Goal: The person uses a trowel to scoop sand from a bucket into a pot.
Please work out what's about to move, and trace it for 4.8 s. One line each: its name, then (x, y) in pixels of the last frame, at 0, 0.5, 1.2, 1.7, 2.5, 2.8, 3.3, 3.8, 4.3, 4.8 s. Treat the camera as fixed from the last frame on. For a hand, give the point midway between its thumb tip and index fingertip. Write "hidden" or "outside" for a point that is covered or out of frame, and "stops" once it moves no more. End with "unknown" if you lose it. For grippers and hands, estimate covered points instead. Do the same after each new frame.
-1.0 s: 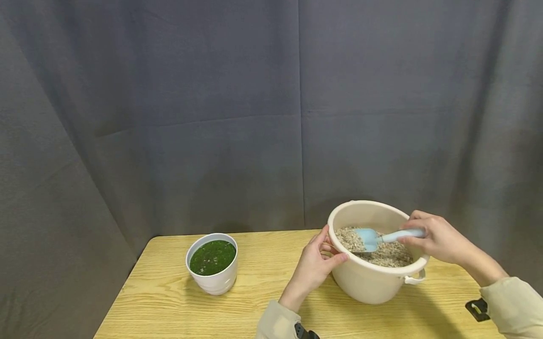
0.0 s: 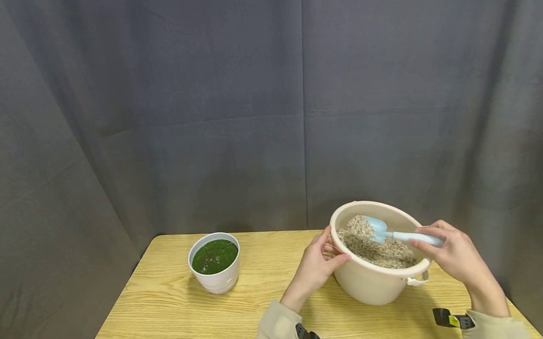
light blue plastic trowel: (389, 234) (394, 236) (394, 238) (396, 238) (393, 237) (391, 236) (383, 233) (341, 230) (295, 228) (264, 231)
left hand: (337, 234) (337, 234) (327, 235) (271, 241) (205, 247) (205, 250) stops
right hand: (405, 234) (410, 237) (408, 239) (411, 241) (408, 240) (406, 240) (400, 237) (357, 234) (311, 230) (282, 231)

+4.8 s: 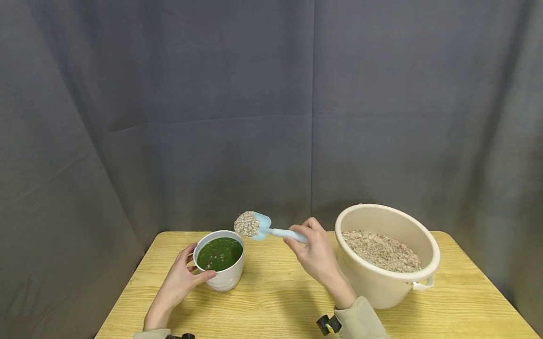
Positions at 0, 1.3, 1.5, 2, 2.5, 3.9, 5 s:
light blue plastic trowel: (269, 231) (236, 245) (236, 245) (234, 244) (234, 244) (236, 241) (238, 236)
right hand: (287, 231) (252, 240) (251, 240) (250, 240) (249, 239) (251, 238) (253, 233)

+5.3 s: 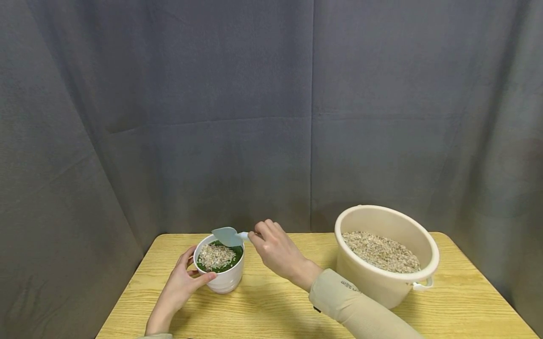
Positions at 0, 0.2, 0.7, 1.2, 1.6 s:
light blue plastic trowel: (238, 236) (238, 236) (239, 236) (253, 230) (274, 218)
right hand: (254, 233) (255, 233) (257, 236) (270, 231) (291, 219)

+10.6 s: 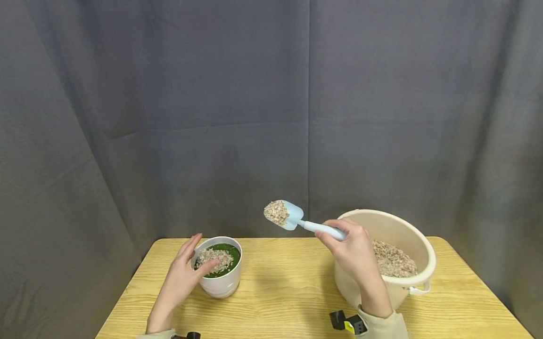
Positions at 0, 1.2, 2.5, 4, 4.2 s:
light blue plastic trowel: (302, 223) (238, 254) (237, 250) (234, 245) (234, 245)
left hand: (213, 243) (210, 257) stops
right hand: (318, 227) (255, 251) (251, 250) (248, 243) (248, 242)

